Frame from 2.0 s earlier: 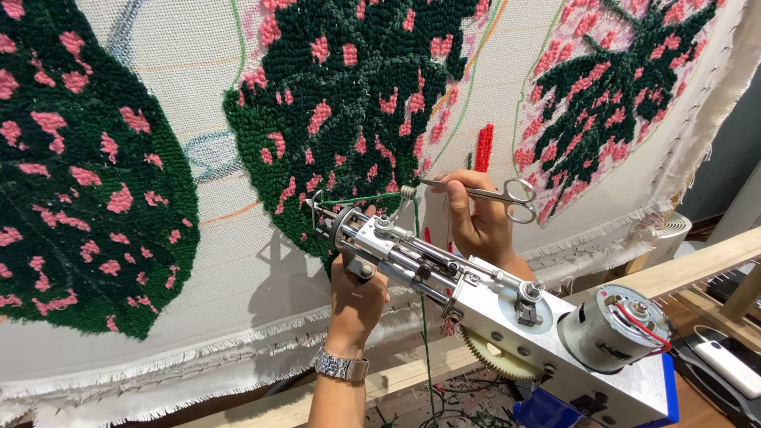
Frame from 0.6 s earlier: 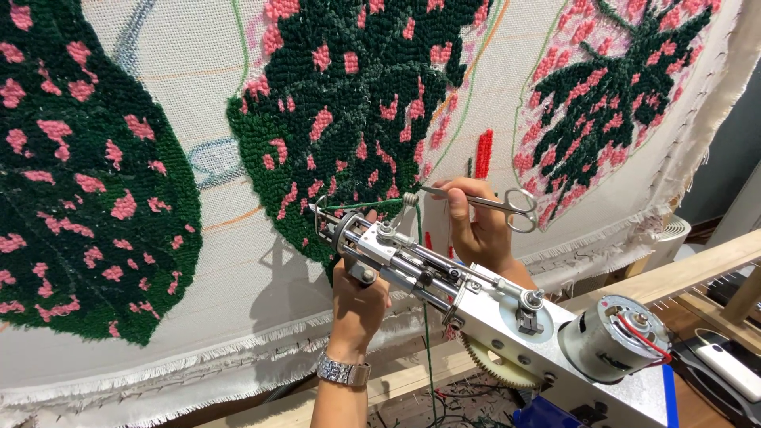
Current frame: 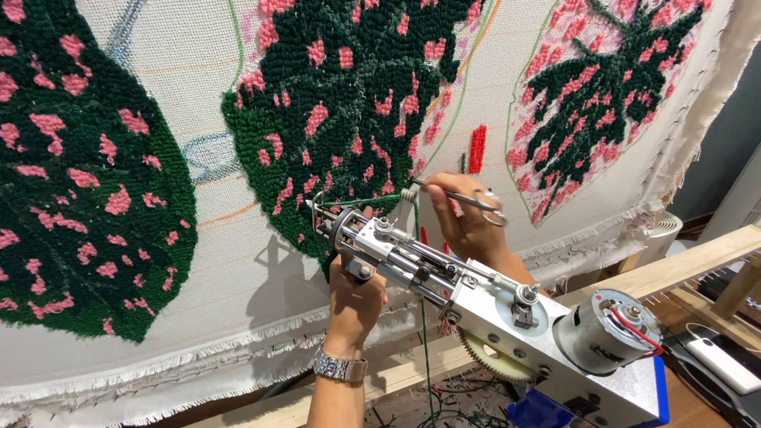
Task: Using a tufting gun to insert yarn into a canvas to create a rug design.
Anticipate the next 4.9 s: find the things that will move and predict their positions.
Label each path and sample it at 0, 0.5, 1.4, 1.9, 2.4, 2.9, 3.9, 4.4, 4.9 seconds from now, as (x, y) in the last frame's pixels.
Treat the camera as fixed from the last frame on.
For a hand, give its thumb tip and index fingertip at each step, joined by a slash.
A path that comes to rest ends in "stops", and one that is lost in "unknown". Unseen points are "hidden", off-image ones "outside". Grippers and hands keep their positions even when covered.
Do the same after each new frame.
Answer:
small metal scissors: (466, 200) (476, 196) (467, 200) (480, 197) stops
left hand: (381, 271)/(374, 253) (371, 276)/(371, 234) (379, 271)/(376, 258) (370, 263)/(377, 253) (383, 271)/(376, 261) (364, 262)/(378, 249) (352, 253)/(367, 224) (369, 263)/(369, 231) (376, 270)/(368, 230)
right hand: (434, 190)/(435, 183) (447, 189)/(440, 182) (436, 189)/(435, 182) (448, 189)/(441, 182) stops

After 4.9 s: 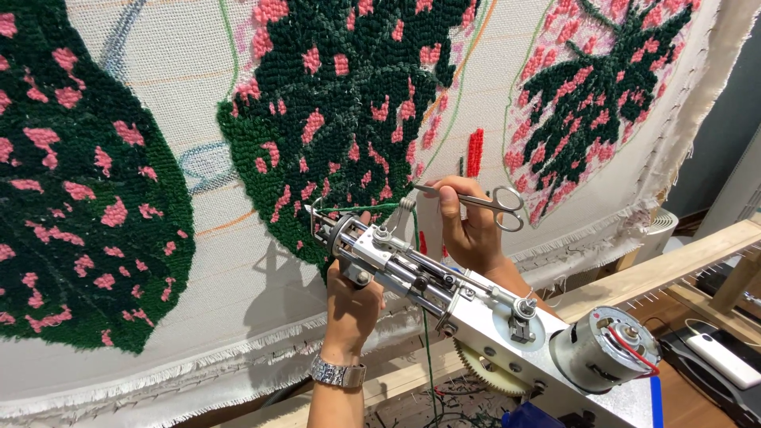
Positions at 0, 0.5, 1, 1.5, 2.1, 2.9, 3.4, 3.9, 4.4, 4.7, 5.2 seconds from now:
silver and blue tufting gun: (502, 332) (498, 332) (499, 333) (497, 333) (500, 334) (499, 334) (500, 335) (517, 291) (552, 254) (551, 229) (657, 253)
small metal scissors: (476, 201) (463, 200) (464, 200) (467, 201) (471, 201) (478, 197) (521, 201) (501, 291) (490, 338) (490, 348) (490, 348)
green yarn strand: (427, 336) (425, 338) (424, 339) (424, 339) (427, 338) (427, 338) (427, 338) (429, 326) (439, 314) (439, 304) (501, 313)
left hand: (373, 274)/(364, 234) (373, 270)/(363, 233) (379, 277)/(361, 228) (372, 267)/(360, 230) (376, 269)/(363, 228) (374, 274)/(365, 234) (373, 273)/(374, 251) (387, 265)/(385, 254) (417, 272)/(411, 248) (429, 269)/(425, 244) (502, 269)/(496, 248)
right hand: (444, 192)/(438, 185) (434, 193)/(431, 187) (436, 193)/(433, 186) (439, 192)/(433, 187) (441, 190)/(436, 184) (444, 188)/(439, 184) (481, 192)/(464, 193) (503, 316)/(495, 307) (504, 341)/(495, 323) (751, 296)/(613, 288) (735, 335)/(688, 320)

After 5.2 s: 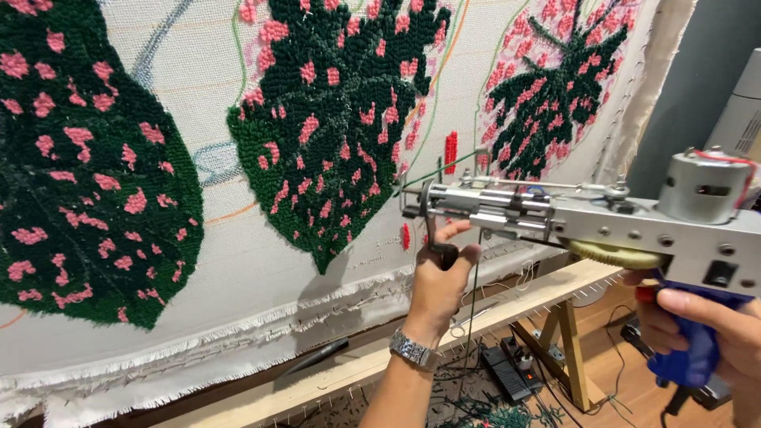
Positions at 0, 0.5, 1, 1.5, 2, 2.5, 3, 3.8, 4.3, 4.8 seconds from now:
silver and blue tufting gun: (604, 229) (584, 226) (566, 225) (573, 224) (569, 217) (559, 213) (514, 207) (520, 202) (539, 199) (574, 201)
green yarn strand: (474, 285) (481, 281) (468, 282) (467, 287) (462, 286) (461, 281) (447, 269) (446, 261) (449, 280) (467, 273)
left hand: (474, 247)/(470, 230) (448, 239)/(464, 261) (440, 242)/(453, 269) (477, 250)/(479, 251) (473, 244)/(473, 253) (471, 243)/(462, 235) (445, 225)/(437, 223) (450, 224)/(433, 206) (456, 230)/(445, 205) (475, 230)/(478, 233)
right hand: (670, 298)/(635, 289) (646, 299)/(625, 286) (631, 298)/(616, 280) (637, 298)/(616, 282) (634, 293)/(618, 278) (622, 288)/(602, 273) (554, 273)/(550, 270) (561, 265)/(558, 269) (603, 268)/(588, 264) (644, 275)/(606, 260)

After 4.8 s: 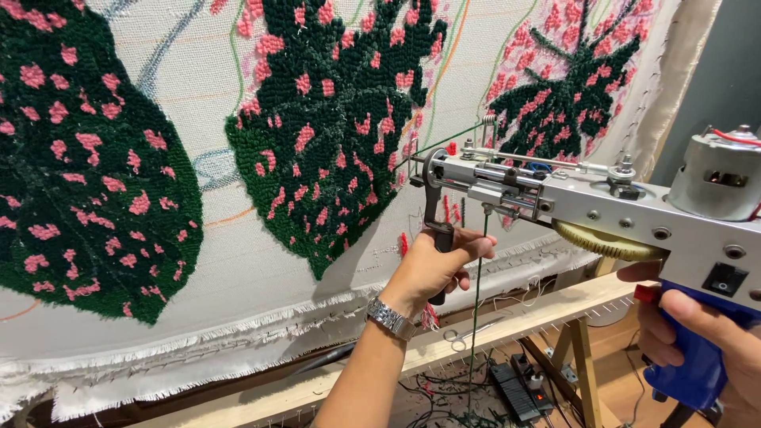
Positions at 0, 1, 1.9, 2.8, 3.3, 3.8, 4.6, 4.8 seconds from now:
silver and blue tufting gun: (594, 214) (564, 229) (540, 224) (518, 221) (516, 219) (520, 214) (528, 209) (523, 206)
green yarn strand: (478, 285) (469, 300) (460, 293) (452, 282) (462, 262) (470, 271) (501, 261) (485, 258)
left hand: (487, 241)/(491, 244) (479, 273)/(482, 277) (473, 262)/(471, 253) (450, 245)/(451, 225) (446, 241)/(447, 225) (448, 236)/(448, 216) (454, 229)/(450, 208) (446, 227)/(447, 205)
right hand: (671, 295)/(631, 278) (635, 302)/(614, 291) (598, 294)/(599, 294) (562, 288)/(560, 290) (558, 286)/(555, 286) (560, 284)/(555, 280) (564, 277)/(564, 271) (561, 274)/(556, 273)

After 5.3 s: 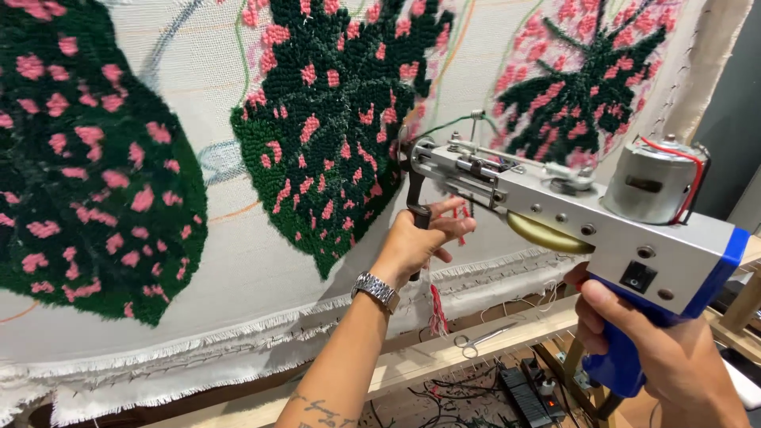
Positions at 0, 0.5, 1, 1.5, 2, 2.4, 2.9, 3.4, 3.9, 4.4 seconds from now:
silver and blue tufting gun: (548, 207) (598, 215) (635, 221) (552, 266) (501, 221) (494, 209) (534, 199) (540, 201) (556, 220) (522, 225)
green yarn strand: (515, 262) (537, 257) (576, 288) (516, 298) (463, 307) (462, 312) (471, 355) (504, 304) (516, 312) (477, 298)
left hand: (461, 224)/(461, 202) (491, 236)/(480, 206) (519, 249)/(541, 221) (444, 296)/(461, 285) (407, 273)/(430, 265) (418, 266)/(428, 254) (456, 274)/(465, 265) (424, 266)/(425, 261) (434, 270)/(447, 262) (391, 258)/(403, 252)
right hand: (586, 284)/(577, 280) (670, 303)/(638, 284) (712, 310)/(667, 295) (684, 337)/(617, 302) (695, 287)/(544, 276) (493, 401)/(472, 362) (509, 379)/(535, 408) (680, 422)/(692, 423) (498, 313)/(504, 311) (407, 281)/(407, 264)

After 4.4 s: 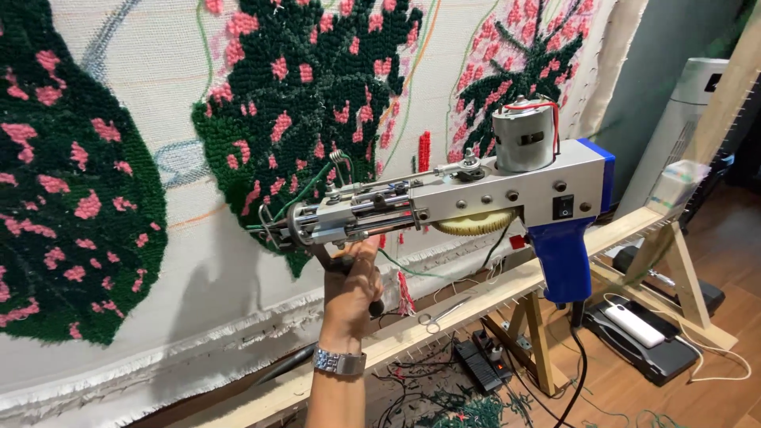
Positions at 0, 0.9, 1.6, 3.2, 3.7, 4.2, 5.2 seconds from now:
silver and blue tufting gun: (468, 201) (441, 221) (471, 245) (442, 231) (443, 226) (457, 217) (478, 242)
small metal scissors: (440, 317) (440, 317) (446, 336) hidden hidden hidden (432, 130)
green yarn strand: (434, 276) hidden (366, 313) (365, 296) (360, 301) (370, 298) (387, 289)
left hand: (354, 244)/(365, 237) (342, 244)/(348, 233) (361, 251)/(358, 261) (343, 256)/(340, 242) (341, 258)/(332, 242) (344, 261)/(322, 255) (360, 252)/(351, 235)
right hand: (369, 268)/(367, 252) (460, 245)/(448, 237) (471, 324)/(461, 318) unknown

